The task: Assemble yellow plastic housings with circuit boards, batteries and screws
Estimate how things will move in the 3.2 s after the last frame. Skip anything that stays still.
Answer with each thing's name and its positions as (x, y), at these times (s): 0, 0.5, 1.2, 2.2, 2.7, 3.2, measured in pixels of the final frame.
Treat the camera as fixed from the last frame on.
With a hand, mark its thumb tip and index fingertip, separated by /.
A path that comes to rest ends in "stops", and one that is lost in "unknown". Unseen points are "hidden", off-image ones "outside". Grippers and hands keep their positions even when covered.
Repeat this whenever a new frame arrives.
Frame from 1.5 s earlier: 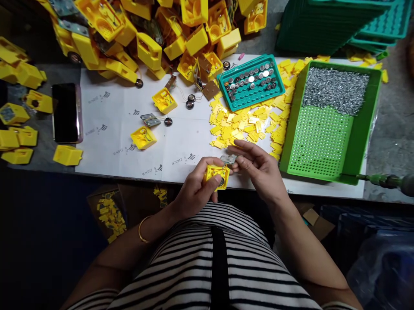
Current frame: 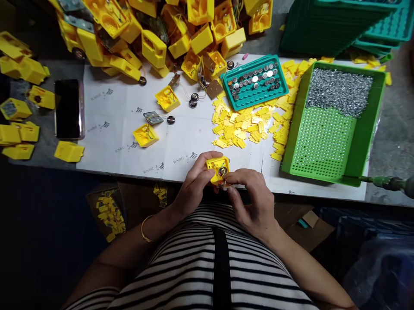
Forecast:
yellow plastic housing: (218, 170) (223, 172) (225, 174) (224, 180) (222, 177) (252, 184)
small circuit board: (221, 187) (219, 195) (222, 196) (225, 183) (220, 182) (253, 185)
left hand: (216, 168)/(221, 157) (222, 176)/(228, 161) (223, 184)/(231, 164) (219, 179)/(231, 164) (227, 184)/(231, 168) (258, 186)/(259, 176)
right hand: (230, 187)/(225, 183) (230, 193)/(220, 189) (232, 194)/(220, 182) (235, 185)/(228, 176) (229, 183)/(220, 175) outside

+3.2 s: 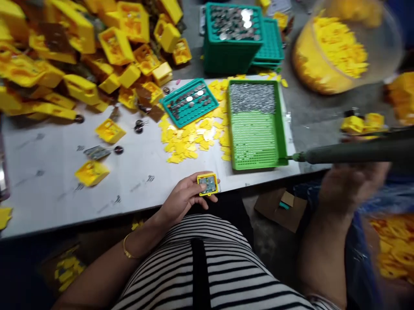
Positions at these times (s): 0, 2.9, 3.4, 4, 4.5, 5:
yellow plastic housing: (207, 184) (236, 185) (210, 182) (191, 176) (171, 172) (167, 171)
small circuit board: (208, 184) (236, 186) (210, 184) hidden hidden hidden
electric screwdriver: (359, 152) hidden (345, 149) stops
left hand: (210, 184)/(213, 174) (241, 184)/(242, 181) (202, 169)/(217, 169) (188, 186)/(191, 159) (171, 181)/(177, 156) (166, 171)/(173, 156)

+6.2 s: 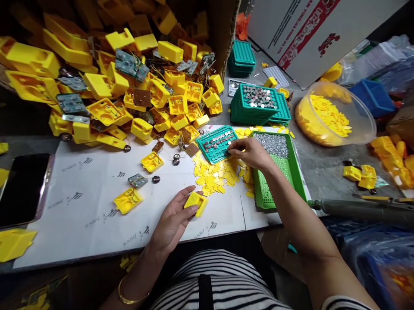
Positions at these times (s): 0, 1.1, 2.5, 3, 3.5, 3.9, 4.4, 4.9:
yellow plastic housing: (195, 203) (199, 194) (187, 189) (189, 190) (190, 195) (190, 197) (194, 208) (200, 206)
left hand: (198, 203)/(193, 186) (200, 192)/(199, 182) (186, 187)/(186, 177) (192, 190)/(192, 178) (187, 190)/(191, 182) (188, 194)/(190, 185) (195, 207)/(193, 195) (200, 204)/(200, 193)
right hand: (231, 151)/(229, 152) (207, 191)/(203, 190) (206, 155)/(204, 158) (198, 189)/(197, 190) (194, 188)/(196, 182) (197, 203)/(197, 191) (227, 183)/(227, 181) (229, 183)/(230, 180)

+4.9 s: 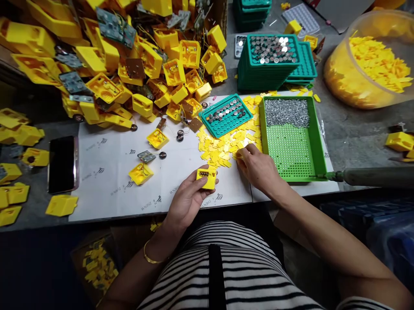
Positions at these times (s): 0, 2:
yellow plastic housing: (206, 178) (240, 195)
electric screwdriver: (374, 177) outside
flat yellow battery cover: (240, 156) (244, 194)
left hand: (207, 176)/(207, 167) (242, 187)/(243, 184)
right hand: (239, 157)/(240, 155) (401, 172)/(400, 148)

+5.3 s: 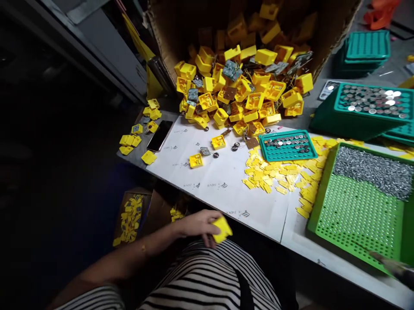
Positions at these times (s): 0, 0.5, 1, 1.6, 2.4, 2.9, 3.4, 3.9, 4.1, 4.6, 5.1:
yellow plastic housing: (196, 161) (196, 161) (195, 164) (206, 186) (214, 187) (220, 189) (217, 194) (219, 207) (215, 202) (220, 194) (218, 195)
small circuit board: (205, 151) (205, 151) (203, 155) (206, 173) (212, 172) (222, 172) (226, 181) (230, 196) (233, 198) (225, 203) (229, 206)
small round speaker: (216, 155) (216, 155) (216, 155) (217, 166) (220, 188) (223, 196) hidden hidden hidden (222, 198) (221, 199)
left hand: (225, 230)/(225, 226) (186, 181)/(184, 176) (197, 170)/(197, 155) (208, 183)/(213, 185) (216, 187)/(218, 178) (221, 193)/(223, 179) (225, 202)/(223, 185) (227, 215)/(226, 200) (224, 209)/(222, 197) (224, 198)/(226, 187) (221, 199)/(224, 188)

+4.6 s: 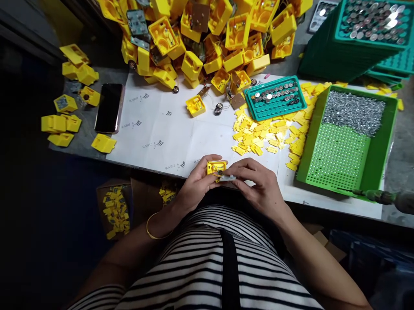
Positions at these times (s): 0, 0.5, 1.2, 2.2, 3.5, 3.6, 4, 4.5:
yellow plastic housing: (217, 169) (215, 171) (218, 174) (218, 178) (224, 180) (222, 173) (223, 169) (223, 166)
small circuit board: (227, 178) (233, 181) (223, 191) (237, 191) (223, 156) (214, 151) (217, 148) (220, 148)
small round speaker: (219, 172) (219, 173) (222, 177) (222, 180) (229, 184) (226, 176) (227, 172) hidden
left hand: (221, 171)/(220, 159) (217, 173)/(218, 160) (215, 174)/(220, 161) (219, 182)/(223, 169) (225, 176)/(230, 167) (222, 171)/(225, 159) (226, 175)/(228, 156) (226, 172)/(226, 153)
right hand: (232, 176)/(223, 174) (239, 178)/(226, 171) (235, 193)/(223, 192) (246, 195)/(238, 193) (239, 166)/(240, 157) (236, 173)/(235, 166) (231, 171)/(229, 167) (229, 176)/(226, 173)

